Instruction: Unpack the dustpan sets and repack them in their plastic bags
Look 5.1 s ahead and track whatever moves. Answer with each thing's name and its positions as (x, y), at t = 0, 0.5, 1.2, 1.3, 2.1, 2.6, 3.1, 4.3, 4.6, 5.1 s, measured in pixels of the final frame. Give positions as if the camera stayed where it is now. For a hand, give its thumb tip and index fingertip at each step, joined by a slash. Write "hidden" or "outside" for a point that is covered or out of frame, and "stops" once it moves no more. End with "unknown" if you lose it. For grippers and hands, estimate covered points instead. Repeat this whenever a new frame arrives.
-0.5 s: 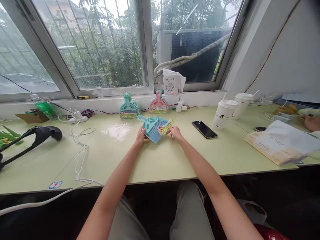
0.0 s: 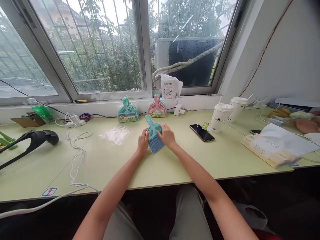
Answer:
teal dustpan: (154, 137) (151, 133) (148, 139) (149, 140) (167, 144) (166, 141) stops
teal brush with blue bristles: (154, 134) (163, 127) (182, 136) (183, 136) (166, 143) (165, 140) stops
colorful label card of the teal set: (205, 126) (205, 126) (205, 126) (205, 126) (205, 126) (205, 126) (209, 126) (172, 140) (175, 136) (173, 137)
left hand: (148, 131)/(150, 129) (142, 129)/(143, 127) (136, 133)/(136, 136) (137, 135)/(136, 138) (152, 140)/(157, 137) (151, 140)/(157, 139) (146, 132)/(148, 134) (151, 135)/(150, 136) (148, 135)/(150, 135) (151, 135)/(152, 136)
right hand: (160, 128)/(160, 127) (163, 121)/(161, 124) (176, 133)/(179, 131) (177, 134)/(180, 132) (160, 139)/(161, 139) (159, 139)/(158, 138) (193, 124)/(197, 124) (176, 138)/(176, 133) (178, 132)/(179, 128) (172, 128)/(173, 129)

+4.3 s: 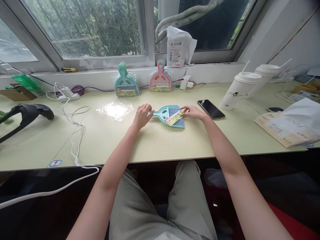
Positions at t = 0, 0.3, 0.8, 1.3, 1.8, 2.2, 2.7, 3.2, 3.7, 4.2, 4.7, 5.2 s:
teal dustpan: (171, 117) (171, 117) (169, 117) (169, 120) (164, 122) (161, 116) (157, 107) (161, 107) (157, 103) (156, 103) (160, 105) (161, 112)
teal brush with blue bristles: (169, 115) (168, 116) (167, 116) (167, 119) (162, 119) (159, 114) (155, 105) (159, 105) (155, 101) (154, 101) (157, 103) (159, 111)
colorful label card of the teal set: (176, 117) (180, 113) (178, 114) (178, 118) (171, 118) (168, 115) (168, 108) (167, 110) (164, 106) (162, 105) (165, 106) (166, 110)
clear plastic bag of the teal set: (115, 110) (115, 110) (115, 110) (115, 110) (115, 110) (115, 110) (115, 110) (115, 110) (115, 110) (115, 110) (115, 111) (132, 109)
left hand: (153, 111)/(152, 113) (149, 111)/(151, 111) (152, 111)/(154, 113) (156, 118)/(157, 119) (154, 112)/(154, 117) (158, 110)/(158, 111) (155, 107)/(153, 103) (159, 108)/(157, 102) (158, 109)/(153, 101) (158, 110)/(153, 101) (135, 113)/(135, 110) (137, 115)/(139, 115)
right hand: (180, 115)/(180, 110) (183, 109)/(184, 105) (176, 104)/(177, 105) (173, 112)/(174, 108) (169, 110)/(171, 109) (168, 106)/(170, 105) (171, 95)/(171, 99) (171, 97)/(171, 100) (166, 98)/(167, 95) (162, 104)/(163, 104) (166, 106)/(167, 105) (168, 111)/(168, 109)

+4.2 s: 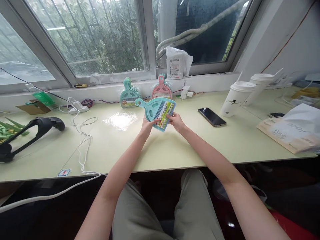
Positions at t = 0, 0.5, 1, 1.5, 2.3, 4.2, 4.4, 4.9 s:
teal dustpan: (159, 113) (163, 114) (164, 120) (159, 120) (161, 109) (152, 113) (164, 106) (164, 107)
teal brush with blue bristles: (157, 111) (160, 112) (162, 120) (156, 119) (160, 106) (150, 111) (163, 103) (163, 104)
colorful label card of the teal set: (165, 115) (168, 115) (169, 119) (163, 119) (165, 114) (156, 120) (166, 112) (166, 114)
clear plastic bag of the teal set: (121, 121) (122, 121) (137, 119) (140, 111) (155, 100) (152, 113) (163, 108) (165, 110)
left hand: (161, 119)/(156, 110) (140, 122)/(139, 119) (141, 123)/(143, 124) (144, 117)/(146, 116) (153, 112)/(156, 111) (147, 111)/(154, 111) (146, 107)/(155, 109) (160, 118)/(155, 110)
right hand: (164, 113)/(165, 113) (168, 114)/(169, 113) (171, 119)/(170, 117) (163, 118)/(164, 117) (166, 113)/(167, 113) (158, 118)/(158, 116) (168, 112)/(169, 109) (169, 112)/(168, 110)

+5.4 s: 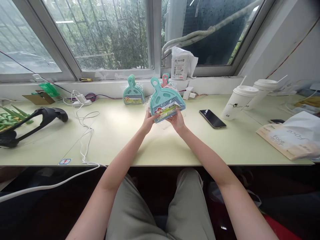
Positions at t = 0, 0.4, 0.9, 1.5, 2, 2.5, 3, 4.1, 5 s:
teal dustpan: (166, 104) (167, 105) (165, 103) (165, 104) (162, 106) (163, 105) (162, 106) (151, 111) (160, 113)
teal brush with blue bristles: (165, 101) (166, 102) (164, 101) (164, 102) (161, 103) (161, 102) (161, 103) (150, 109) (159, 111)
colorful label card of the teal set: (166, 111) (168, 112) (167, 111) (168, 109) (165, 112) (164, 112) (164, 112) (152, 116) (161, 119)
clear plastic bag of the teal set: (166, 107) (167, 108) (166, 106) (165, 106) (162, 108) (163, 107) (162, 108) (151, 113) (160, 114)
left hand: (160, 115)/(155, 106) (161, 116)/(156, 105) (160, 116)/(155, 104) (160, 113)/(162, 109) (152, 107)/(157, 107) (153, 108)/(158, 107) (157, 114)/(158, 109) (145, 116)/(146, 114) (155, 121)/(156, 120)
right hand: (175, 106)/(171, 106) (180, 106)/(175, 106) (181, 104)/(173, 105) (168, 112)/(171, 108) (166, 115)/(168, 110) (165, 114)/(167, 111) (165, 114)/(167, 110) (167, 120)/(160, 114) (173, 112)/(173, 111)

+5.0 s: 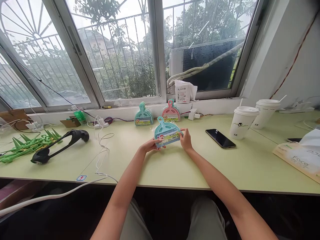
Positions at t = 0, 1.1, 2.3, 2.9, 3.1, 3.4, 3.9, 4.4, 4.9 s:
teal dustpan: (167, 133) (144, 122) (144, 119) stops
teal brush with blue bristles: (166, 131) (144, 121) (144, 118) stops
colorful label card of the teal set: (168, 138) (145, 128) (144, 124) stops
clear plastic bag of the teal set: (167, 134) (144, 123) (144, 120) stops
pink dustpan: (171, 113) (171, 113) (171, 113) (171, 113) (166, 123) (164, 132) (169, 169) (170, 133) (162, 128)
pink brush with white bristles: (171, 112) (171, 112) (171, 112) hidden hidden hidden hidden (171, 132) (160, 129)
colorful label card of the pink set: (171, 119) (171, 119) (171, 119) hidden hidden hidden hidden (172, 142) (168, 135)
clear plastic bag of the pink set: (171, 114) (171, 114) (171, 114) (171, 114) (157, 119) (158, 129) (163, 172) (168, 133) (159, 127)
left hand: (162, 140)/(164, 140) (138, 129)/(138, 130) (140, 127)/(136, 121) (136, 122)/(130, 117) (139, 124)/(138, 118) (146, 134)/(149, 129) (155, 142)/(160, 138) (168, 133)/(170, 127) (156, 130)/(156, 127)
right hand: (180, 132)/(180, 130) (155, 128)/(154, 125) (151, 123)/(154, 118) (153, 125)/(151, 120) (163, 135)/(162, 128) (167, 150)/(164, 144) (189, 185)/(174, 183) (172, 120)/(172, 117) (168, 133)/(169, 140)

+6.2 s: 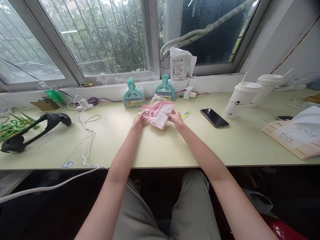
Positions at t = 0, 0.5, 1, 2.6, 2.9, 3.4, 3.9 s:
pink dustpan: (161, 113) (155, 121) (167, 112) (166, 120) (157, 117) (164, 124) (165, 124)
pink brush with white bristles: (158, 114) (153, 121) (165, 112) (168, 115) (191, 109) (190, 121) (191, 118)
clear plastic bag of the pink set: (154, 109) (140, 110) (121, 120) stops
left hand: (143, 113)/(145, 110) (140, 110)/(139, 110) (118, 113)/(113, 108) (161, 110)/(162, 107) (144, 109)/(147, 109) (150, 114)/(151, 119) (153, 118)/(152, 123)
right hand: (166, 113)/(167, 111) (161, 117)/(160, 114) (173, 112)/(174, 109) (165, 109)/(167, 110) (187, 102)/(189, 105) (187, 114)/(195, 114) (186, 113)/(189, 113)

